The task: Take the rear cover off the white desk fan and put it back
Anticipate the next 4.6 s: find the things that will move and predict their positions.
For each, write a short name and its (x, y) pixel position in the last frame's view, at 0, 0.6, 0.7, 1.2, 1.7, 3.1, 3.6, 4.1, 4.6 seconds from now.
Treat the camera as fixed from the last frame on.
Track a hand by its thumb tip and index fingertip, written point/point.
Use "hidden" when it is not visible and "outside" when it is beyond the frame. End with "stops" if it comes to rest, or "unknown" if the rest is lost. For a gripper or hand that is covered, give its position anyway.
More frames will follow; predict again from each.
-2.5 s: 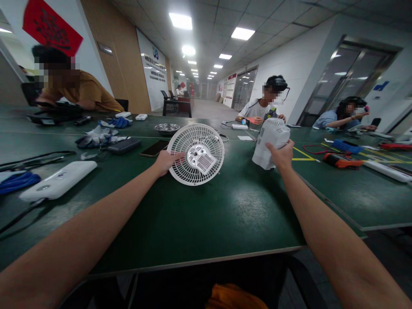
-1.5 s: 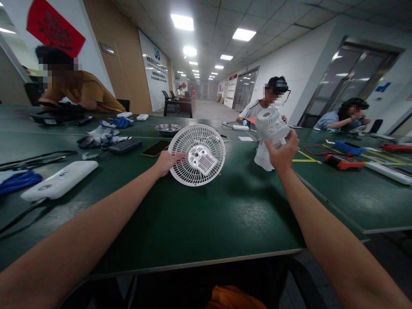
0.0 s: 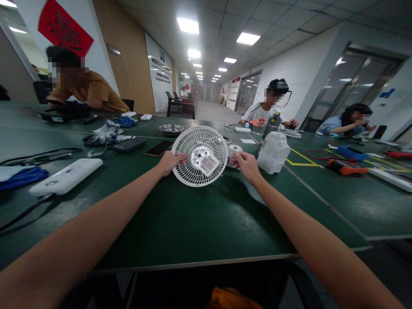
white desk fan head with grille and motor: (200, 156) (202, 154) (205, 152) (201, 166) (201, 174) (200, 178) (200, 179) (200, 182) (199, 185)
white vented rear motor cover: (234, 155) (234, 154) (234, 154) (234, 154) (234, 154) (210, 149) (208, 156) (209, 157) (207, 160)
left hand: (189, 155)/(187, 154) (186, 144)/(187, 151) (174, 137)/(187, 150) (179, 143)/(189, 154) (188, 155)/(188, 160) (188, 154)/(188, 160) (189, 155)/(189, 156) (203, 168)/(203, 158) (203, 173)/(205, 159)
right hand: (234, 152)/(233, 159) (220, 157)/(212, 160) (223, 154)/(217, 157) (218, 164)/(226, 166) (225, 161)/(226, 160) (217, 162)/(228, 142) (217, 170)/(221, 145) (216, 169)/(220, 144) (213, 173)/(216, 148)

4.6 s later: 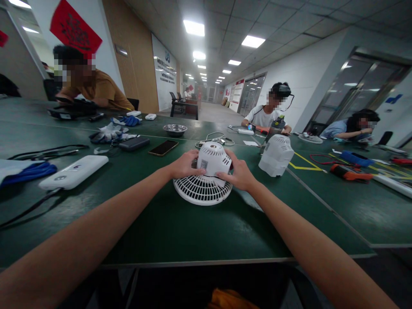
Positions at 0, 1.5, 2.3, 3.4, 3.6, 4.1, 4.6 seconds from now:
white desk fan head with grille and motor: (203, 185) (210, 184) (210, 184) (211, 177) stops
white vented rear motor cover: (214, 160) (216, 160) (216, 162) (223, 156) stops
left hand: (207, 173)/(209, 160) (212, 178)/(209, 140) (211, 177)/(214, 145) (200, 156)/(200, 155) (200, 158)/(201, 155) (200, 159)/(201, 154) (202, 160)/(206, 150)
right hand: (217, 174)/(221, 149) (222, 177)/(223, 147) (223, 176)/(220, 149) (226, 171)/(232, 146) stops

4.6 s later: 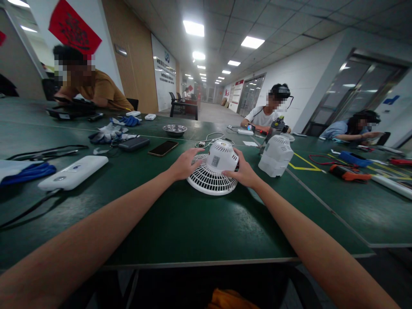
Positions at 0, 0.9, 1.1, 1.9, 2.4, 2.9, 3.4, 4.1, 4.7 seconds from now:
left hand: (202, 161)/(205, 150) (205, 161)/(213, 154) (204, 161)/(215, 155) (202, 159)/(207, 151) (204, 162)/(210, 152) (204, 164)/(210, 152) (204, 165)/(210, 152) (205, 165)/(207, 154) (201, 162)/(202, 156)

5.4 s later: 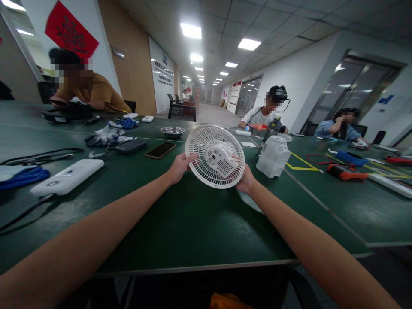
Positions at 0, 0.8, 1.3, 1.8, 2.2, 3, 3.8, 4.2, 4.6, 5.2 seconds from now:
white desk fan head with grille and motor: (215, 156) (213, 162) (208, 162) stops
white vented rear motor cover: (225, 157) (247, 155) (247, 162) stops
stack of white motor covers: (273, 157) (273, 157) (277, 156) (271, 156) (271, 156) (271, 156) (270, 155) (270, 155) (273, 138) (253, 147)
white vented rear motor cover: hidden hidden hidden (273, 146) (273, 145) (272, 145) (271, 145) (271, 145) (281, 127) (257, 135)
left hand: (197, 153)/(198, 154) (200, 158)/(198, 158) (196, 160)/(194, 159) stops
right hand: (233, 155)/(224, 156) (237, 159)/(248, 151) (260, 153)/(267, 144) (263, 163)/(280, 157) (262, 163)/(278, 158) (267, 157)/(280, 154) (265, 161)/(276, 157) (263, 163)/(275, 159) (264, 150)/(279, 146) (246, 161)/(260, 154)

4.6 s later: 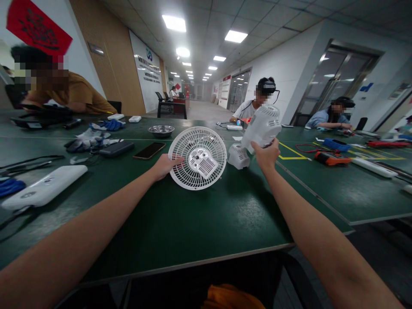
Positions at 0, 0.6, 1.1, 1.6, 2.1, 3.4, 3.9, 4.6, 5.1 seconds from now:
white vented rear motor cover: (238, 156) (237, 158) (251, 155) (255, 159) (256, 159) hidden hidden hidden hidden
stack of white motor covers: (261, 130) (243, 140) (259, 139) (260, 146) stops
white vented rear motor cover: (268, 118) (246, 128) (265, 125) (266, 131) (267, 131) (231, 152) (225, 149) stops
left hand: (185, 159)/(184, 158) (185, 159)/(184, 158) (185, 159)/(184, 158) (185, 159)/(184, 158) (185, 159)/(184, 158) (185, 159)/(184, 159) (185, 159)/(184, 159) (182, 152)/(184, 157) (168, 143)/(182, 155)
right hand: (253, 142)/(268, 137) (236, 155)/(250, 147) (252, 151)/(267, 145) (261, 144)/(276, 137) (263, 143)/(277, 137) (230, 163)/(240, 156) (224, 156)/(228, 168) (215, 155)/(209, 160) (217, 157)/(220, 155)

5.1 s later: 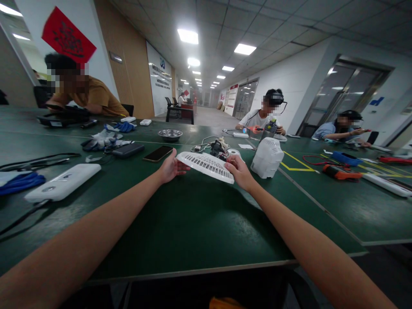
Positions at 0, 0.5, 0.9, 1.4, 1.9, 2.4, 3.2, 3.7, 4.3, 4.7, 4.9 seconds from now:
white desk fan head with grille and motor: (207, 164) (203, 177) (203, 176) (204, 177) (203, 181) (203, 181) (203, 189) stops
white vented rear motor cover: (235, 155) (235, 155) (233, 159) (230, 155) (214, 155) (213, 160) (213, 164) stops
left hand: (178, 148)/(190, 160) (190, 161)/(192, 164) (194, 161)/(194, 164) (193, 160)/(193, 165) (193, 161)/(194, 164) (192, 161)/(193, 163) (206, 177)/(204, 166) stops
right hand: (225, 164)/(227, 163) (222, 171)/(225, 163) (232, 169)/(239, 154) (241, 155)/(233, 159) (222, 165)/(228, 150) (220, 173)/(224, 150) (219, 178)/(219, 155) (219, 177)/(219, 156) (216, 177)/(218, 156) stops

